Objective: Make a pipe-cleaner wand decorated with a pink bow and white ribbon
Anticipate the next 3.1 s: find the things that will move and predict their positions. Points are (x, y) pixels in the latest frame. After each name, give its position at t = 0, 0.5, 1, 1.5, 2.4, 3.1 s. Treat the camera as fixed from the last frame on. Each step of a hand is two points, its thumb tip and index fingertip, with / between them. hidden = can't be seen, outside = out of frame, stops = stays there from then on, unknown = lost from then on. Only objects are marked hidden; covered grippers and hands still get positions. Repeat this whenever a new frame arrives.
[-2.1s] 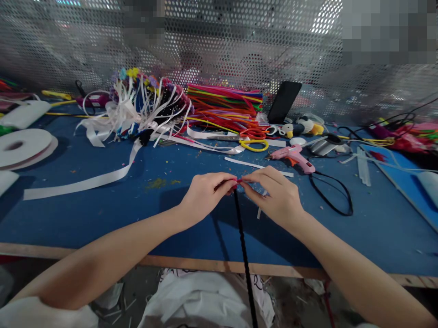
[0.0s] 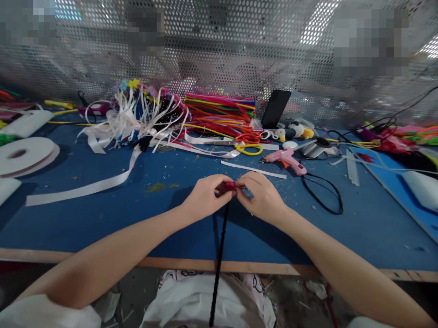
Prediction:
black pipe-cleaner wand with pink bow and ribbon: (221, 251) (201, 223) (207, 204) (209, 199) (204, 209) (224, 221)
left hand: (234, 192)/(235, 187) (225, 173)/(226, 174) (224, 170)/(225, 171) (225, 167)/(225, 169) (224, 169)/(226, 169) (229, 173)/(230, 173)
right hand: (238, 187)/(235, 190) (273, 131)/(274, 136) (268, 115)/(276, 119) (265, 121)/(278, 123) (231, 164)/(229, 155) (236, 173)/(233, 174)

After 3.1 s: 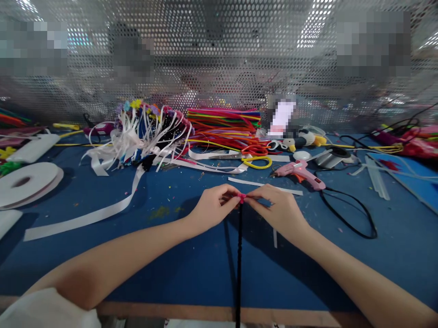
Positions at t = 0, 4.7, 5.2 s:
black pipe-cleaner wand with pink bow and ribbon: (240, 260) (210, 257) (206, 257)

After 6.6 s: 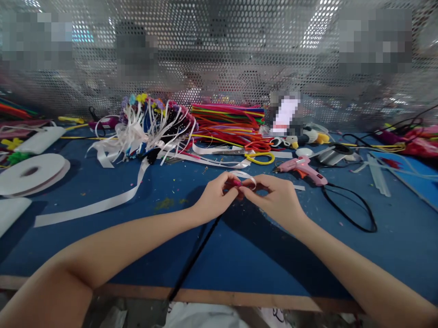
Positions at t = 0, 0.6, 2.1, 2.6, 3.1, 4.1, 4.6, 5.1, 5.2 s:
black pipe-cleaner wand with pink bow and ribbon: (203, 243) (218, 252) (225, 253) (223, 254) (229, 249) (220, 217) (231, 212) (237, 210) (239, 209)
left hand: (239, 189)/(239, 186) (244, 191)/(243, 191) (242, 189)/(240, 190) (241, 189)/(240, 190) (241, 185)/(240, 185) (241, 177)/(242, 187) (230, 173)/(239, 175) (235, 173)/(237, 175) (236, 173)/(238, 175)
right hand: (245, 189)/(243, 188) (250, 194)/(249, 195) unknown

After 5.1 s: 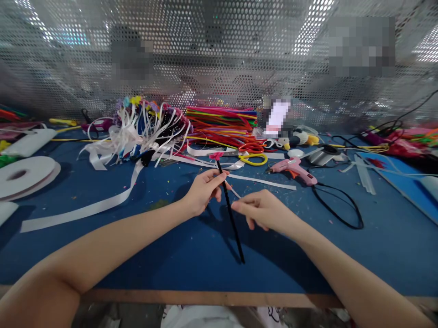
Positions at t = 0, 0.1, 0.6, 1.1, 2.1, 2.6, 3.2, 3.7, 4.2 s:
black pipe-cleaner wand with pink bow and ribbon: (230, 210) (232, 208) (218, 195) (216, 200) (216, 197) (203, 178) (171, 139) (173, 156) (173, 167)
left hand: (227, 173)/(229, 175) (228, 173)/(230, 175) (220, 176)/(218, 169) (213, 176)/(214, 167) (199, 147)/(200, 146) (210, 154)/(201, 164) (180, 118)/(171, 129) (180, 142)/(174, 148) (183, 150)/(184, 153)
right hand: (231, 203)/(238, 219) (227, 211)/(235, 224) (260, 174)/(254, 184) (295, 174)/(307, 174) (226, 160)/(233, 164) (239, 148)/(247, 163) (178, 167)/(178, 168) (213, 163)/(209, 163) (221, 178)/(215, 180)

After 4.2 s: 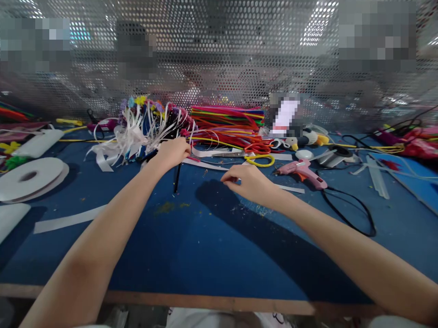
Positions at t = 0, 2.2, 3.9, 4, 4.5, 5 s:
black pipe-cleaner wand with pink bow and ribbon: (179, 169) (180, 155) stops
left hand: (189, 152)/(189, 155) (210, 163)/(208, 168) (216, 157)/(216, 159) (215, 158)/(215, 160) (215, 158)/(217, 161) (214, 156)/(215, 157)
right hand: (228, 182)/(222, 184) (251, 154)/(252, 157) (224, 161)/(223, 163) (224, 161)/(223, 163) (228, 158)/(224, 160) (223, 159)/(220, 161)

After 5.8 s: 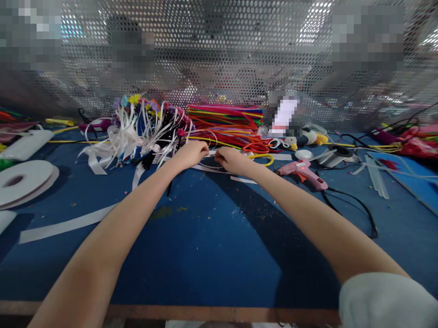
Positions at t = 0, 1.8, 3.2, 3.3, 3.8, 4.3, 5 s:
narrow white ribbon strip: (245, 180) (245, 180) (270, 209) (270, 207) (264, 206) stops
left hand: (208, 152)/(208, 155) (197, 158)/(202, 160) (237, 175)/(239, 179) (237, 173)/(238, 175) (241, 177)/(241, 179) (240, 178)/(242, 179) (198, 153)/(196, 155)
right hand: (220, 160)/(216, 162) (220, 164)/(218, 164) (264, 180)/(259, 182) (259, 176)/(257, 178) (245, 177)/(242, 179) (248, 176)/(241, 174) (254, 175)/(242, 176)

